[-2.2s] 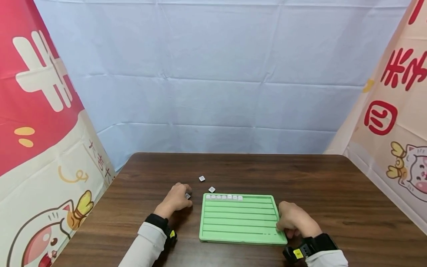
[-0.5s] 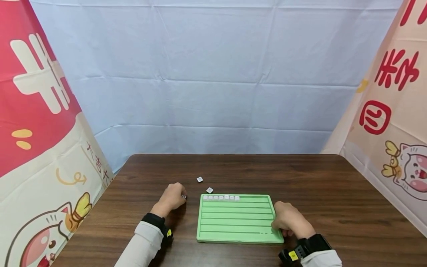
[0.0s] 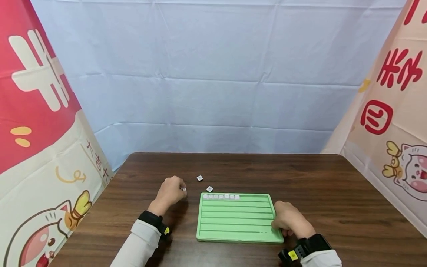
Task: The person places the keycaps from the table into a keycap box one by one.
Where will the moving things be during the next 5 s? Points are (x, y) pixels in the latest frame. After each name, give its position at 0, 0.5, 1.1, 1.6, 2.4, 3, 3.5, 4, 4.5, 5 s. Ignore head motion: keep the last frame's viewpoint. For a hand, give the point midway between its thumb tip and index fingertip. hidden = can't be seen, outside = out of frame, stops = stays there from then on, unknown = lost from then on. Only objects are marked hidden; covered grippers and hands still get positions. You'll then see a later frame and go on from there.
small white keycap: (183, 189) (186, 188) (187, 191) (189, 191) (191, 191) (194, 194) (195, 193) (198, 193) stops
left hand: (190, 191) (193, 190) (193, 192) (196, 193) (200, 193) (201, 195) (202, 193) (205, 194) stops

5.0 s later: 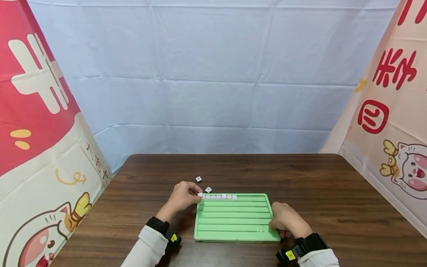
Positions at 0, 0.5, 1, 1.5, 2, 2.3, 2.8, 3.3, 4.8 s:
small white keycap: (200, 194) (203, 194) (210, 194) (221, 193) (230, 193) (236, 193) (242, 194) stops
left hand: (206, 196) (209, 195) (216, 196) (227, 196) (236, 196) (242, 196) (248, 196) (247, 198) (245, 200)

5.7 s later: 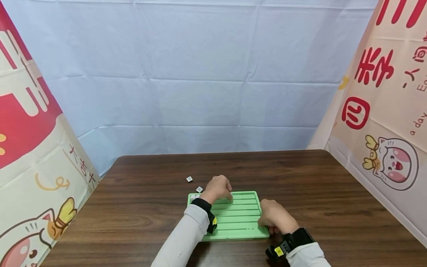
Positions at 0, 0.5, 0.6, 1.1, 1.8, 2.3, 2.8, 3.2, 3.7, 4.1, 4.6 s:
left hand: (237, 196) (234, 186) (233, 186) (227, 185) (215, 186) (212, 188) (208, 187) (208, 185) (208, 182) (211, 176) (212, 178)

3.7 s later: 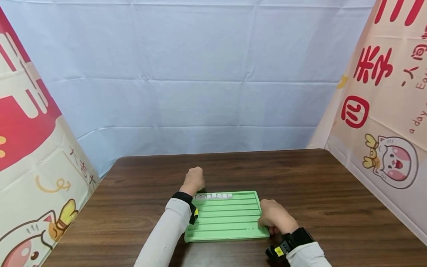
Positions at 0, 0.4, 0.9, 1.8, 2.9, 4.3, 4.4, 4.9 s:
left hand: (208, 183) (211, 176) (212, 179) (215, 188) (219, 191) stops

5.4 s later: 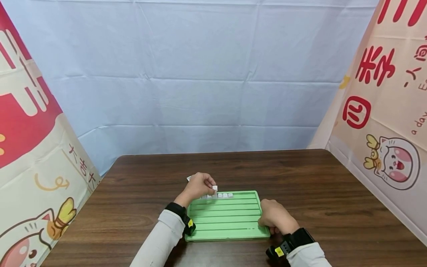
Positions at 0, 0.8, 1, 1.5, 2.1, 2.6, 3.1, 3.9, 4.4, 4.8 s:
small white keycap: (215, 188) (216, 188) (218, 188) (226, 189) (227, 189) (231, 190) (236, 192) stops
left hand: (220, 190) (223, 190) (225, 190) (231, 191) (233, 191) (238, 191) (241, 195) stops

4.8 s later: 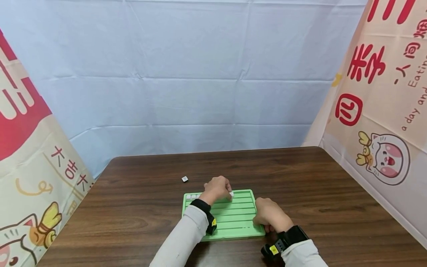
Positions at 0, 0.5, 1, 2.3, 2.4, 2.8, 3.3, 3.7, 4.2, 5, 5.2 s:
left hand: (235, 196) (234, 196) (234, 195) (222, 182) (219, 181) (209, 179) (203, 175) (197, 177) (194, 179) (190, 182) (189, 180)

